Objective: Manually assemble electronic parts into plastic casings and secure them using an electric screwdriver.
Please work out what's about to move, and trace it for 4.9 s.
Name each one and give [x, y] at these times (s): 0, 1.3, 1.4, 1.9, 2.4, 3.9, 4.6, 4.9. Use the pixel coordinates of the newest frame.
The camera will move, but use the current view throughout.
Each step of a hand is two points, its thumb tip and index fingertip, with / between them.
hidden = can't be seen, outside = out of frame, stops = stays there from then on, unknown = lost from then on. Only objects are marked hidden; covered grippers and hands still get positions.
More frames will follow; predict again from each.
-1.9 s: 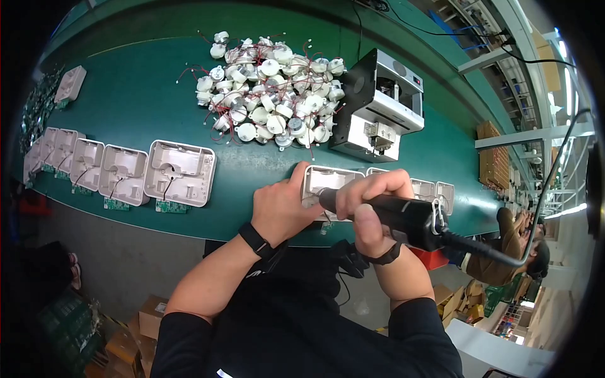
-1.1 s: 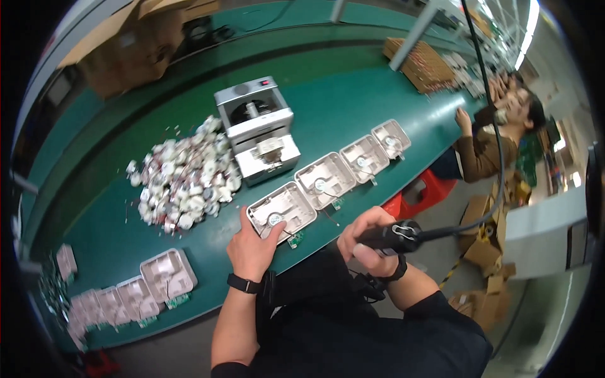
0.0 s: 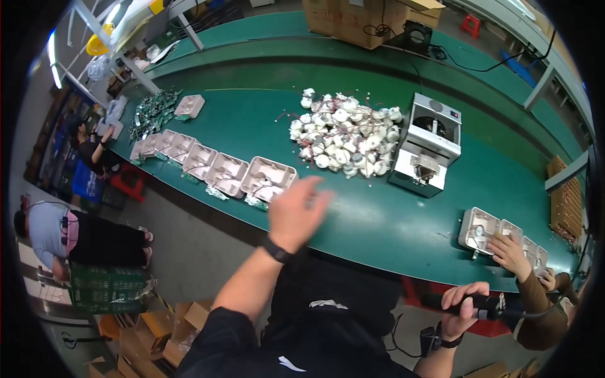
black electric screwdriver: [470, 305] [465, 183] [464, 181] [453, 178] stops
white plastic casing with circuit board: [268, 180] [268, 180] [268, 180] [321, 209] [361, 224] [408, 225] [418, 228] [412, 226]
white plastic casing with circuit board: [228, 175] [228, 175] [228, 175] [269, 194] [307, 208] [356, 216] [369, 218] [366, 216]
white plastic casing with circuit board: [199, 161] [199, 161] [199, 161] [232, 175] [261, 185] [306, 196] [318, 199] [312, 197]
white plastic casing with circuit board: [181, 148] [180, 151] [181, 150] [205, 157] [233, 167] [259, 177] [268, 183] [266, 183]
white plastic casing with circuit board: [165, 142] [165, 142] [165, 142] [180, 154] [190, 166] [189, 154] stops
left hand: [330, 194]/[318, 182] [190, 162]/[186, 159] [188, 162]/[187, 159] [214, 171]/[211, 169] [223, 164]/[220, 164] [244, 172]/[238, 169] [243, 185]/[242, 178] [245, 183]/[243, 177]
right hand: [469, 299]/[473, 290] [467, 179]/[475, 171] [463, 188]/[472, 178] [353, 239]/[368, 217] [389, 246]/[401, 228] [429, 230]/[436, 223] [445, 235]/[449, 230] [444, 234]/[446, 230]

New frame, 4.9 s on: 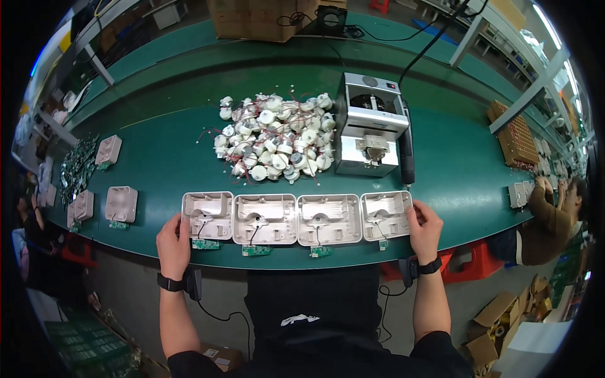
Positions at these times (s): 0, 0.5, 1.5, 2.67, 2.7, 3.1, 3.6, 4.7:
small white motor with wires: hidden hidden hidden hidden hidden [272, 101] [287, 74] [356, 286]
small white motor with wires: hidden hidden [193, 117] hidden hidden [243, 189] [256, 197] hidden
small white motor with wires: hidden hidden [180, 116] hidden hidden [243, 206] [256, 215] hidden
small white motor with wires: hidden hidden [169, 117] hidden hidden [244, 229] [256, 236] hidden
left hand: [186, 220]/[182, 214] [218, 157]/[220, 135] [168, 115]/[172, 109] [219, 164]/[236, 158] [217, 164]/[234, 158] [226, 188]/[241, 184] [238, 192]/[252, 184] [349, 277]/[358, 278]
right hand: [411, 207]/[412, 202] [424, 211]/[422, 212] [432, 216]/[429, 216] [218, 192]/[219, 172] [217, 191]/[219, 171] [280, 105]/[274, 100] [286, 79]/[287, 63] [352, 296]/[354, 274]

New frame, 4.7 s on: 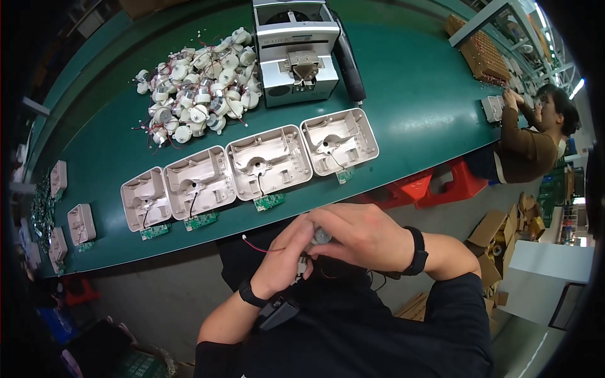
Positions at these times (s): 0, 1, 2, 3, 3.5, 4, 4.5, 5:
small white motor with wires: [320, 235] [332, 149] stops
small white motor with wires: hidden [292, 240] [290, 231] [299, 244] [289, 228] [261, 168] stops
small white motor with wires: hidden [284, 258] [287, 251] [281, 250] [264, 250] [254, 240] [244, 230] [236, 232]
small white motor with wires: hidden [277, 274] [284, 274] hidden hidden hidden hidden [238, 250]
left hand: [311, 226]/[324, 224] [275, 238]/[296, 224] [271, 232]/[289, 206] [307, 253]/[296, 230] [295, 245]/[271, 216] [286, 218]/[267, 183] [273, 229]/[248, 189] [257, 244]/[238, 197]
right hand: [319, 248]/[313, 223] [339, 159]/[335, 143] [299, 236]/[287, 213] [307, 249]/[307, 233] [294, 237]/[294, 215] [272, 178]/[266, 164] [268, 177]/[254, 166] [249, 232]/[234, 218]

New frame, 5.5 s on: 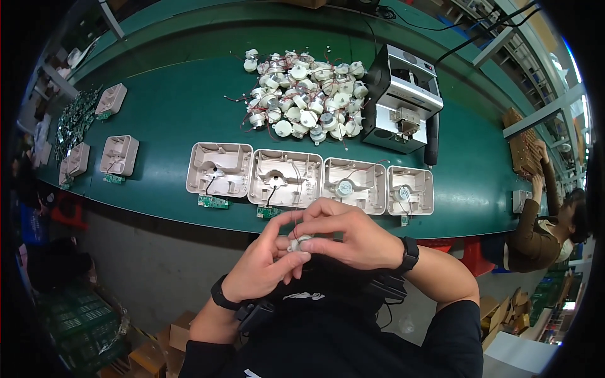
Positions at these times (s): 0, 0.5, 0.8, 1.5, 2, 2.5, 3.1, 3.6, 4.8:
black electric screwdriver: [432, 136] [432, 136] [432, 136] [432, 136] [432, 136] [432, 136] [432, 136] [432, 136] [486, 174]
small white motor with wires: [302, 244] [284, 202] [273, 182] [276, 177] stops
small white motor with wires: [275, 267] [250, 281] [249, 274] [244, 256] [259, 253] [289, 265] [224, 213] [216, 169] [205, 171]
left hand: [304, 254]/[302, 219] [256, 248]/[271, 243] [242, 259]/[254, 257] [231, 254]/[253, 236] [247, 255]/[263, 234] [292, 273]/[290, 249] [231, 224]/[226, 200] [211, 178]/[218, 161] [202, 170]/[194, 144]
right hand: [307, 249]/[297, 234] [291, 219]/[281, 196] [281, 190]/[281, 177] [280, 254]/[283, 236] [289, 272]/[295, 277] [302, 258]/[306, 277] [322, 274]/[316, 255] [453, 225]/[452, 215] [472, 159]/[478, 159]

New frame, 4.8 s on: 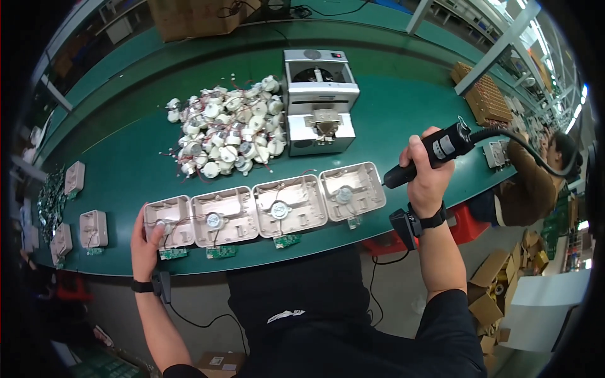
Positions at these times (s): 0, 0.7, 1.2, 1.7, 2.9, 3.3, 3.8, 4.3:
black electric screwdriver: [430, 154] [437, 116] [373, 68] [428, 146] [382, 71] [457, 129] [436, 154] [432, 153]
white plastic casing with circuit board: [169, 222] [171, 220] [175, 220] [170, 219] [203, 215] stops
small white motor with wires: [164, 227] [165, 226] [167, 225] [162, 225] [193, 221] stops
left hand: [161, 227]/[150, 204] [169, 232]/[151, 198] [166, 224]/[153, 199] [160, 225]/[147, 198] [194, 220]/[177, 193] stops
right hand: [414, 140]/[422, 136] [417, 95]/[422, 94] [345, 52]/[349, 60] [400, 131]/[407, 121] [352, 53]/[355, 60] [426, 111]/[429, 108] [409, 141]/[416, 135] [404, 145]/[413, 139]

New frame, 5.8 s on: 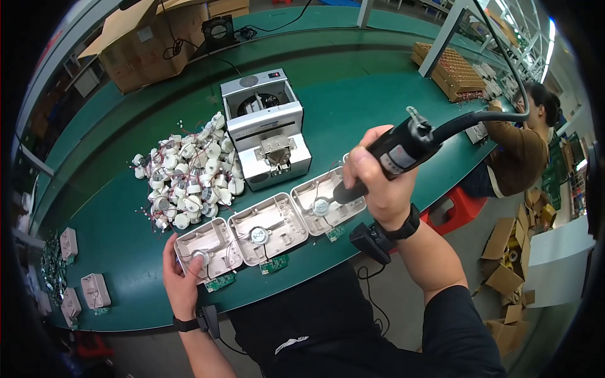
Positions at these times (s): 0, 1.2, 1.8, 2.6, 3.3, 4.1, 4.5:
black electric screwdriver: [388, 159] [359, 124] [369, 174] [357, 124] [303, 81] [355, 173] [359, 186]
white plastic casing with circuit board: [348, 163] hidden hidden [395, 169] [392, 157] [381, 152] [375, 149]
white plastic casing with circuit board: [326, 200] [318, 207] [310, 208] [323, 200] [346, 202] [334, 216] [334, 216]
white plastic casing with circuit board: [268, 229] [258, 231] [258, 231] [274, 225] [295, 220] stops
white plastic casing with circuit board: [208, 250] [210, 246] [210, 249] [225, 242] [247, 235] stops
small white motor with wires: [320, 206] [319, 205] [325, 200] [332, 194] hidden hidden hidden
small white motor with wires: [258, 235] [250, 239] [250, 238] [266, 231] [287, 224] stops
small white motor with wires: [199, 258] [202, 254] [202, 257] [218, 250] [239, 242] stops
left hand: [200, 257]/[175, 234] [203, 256]/[181, 233] [201, 255]/[178, 233] [217, 251]/[191, 229] [240, 242]/[211, 220] stops
right hand: [356, 154]/[362, 143] [316, 122]/[318, 119] [328, 175]/[338, 158] [312, 123]/[318, 112] [266, 73]/[271, 80] [319, 171]/[327, 153] [323, 186]/[331, 168]

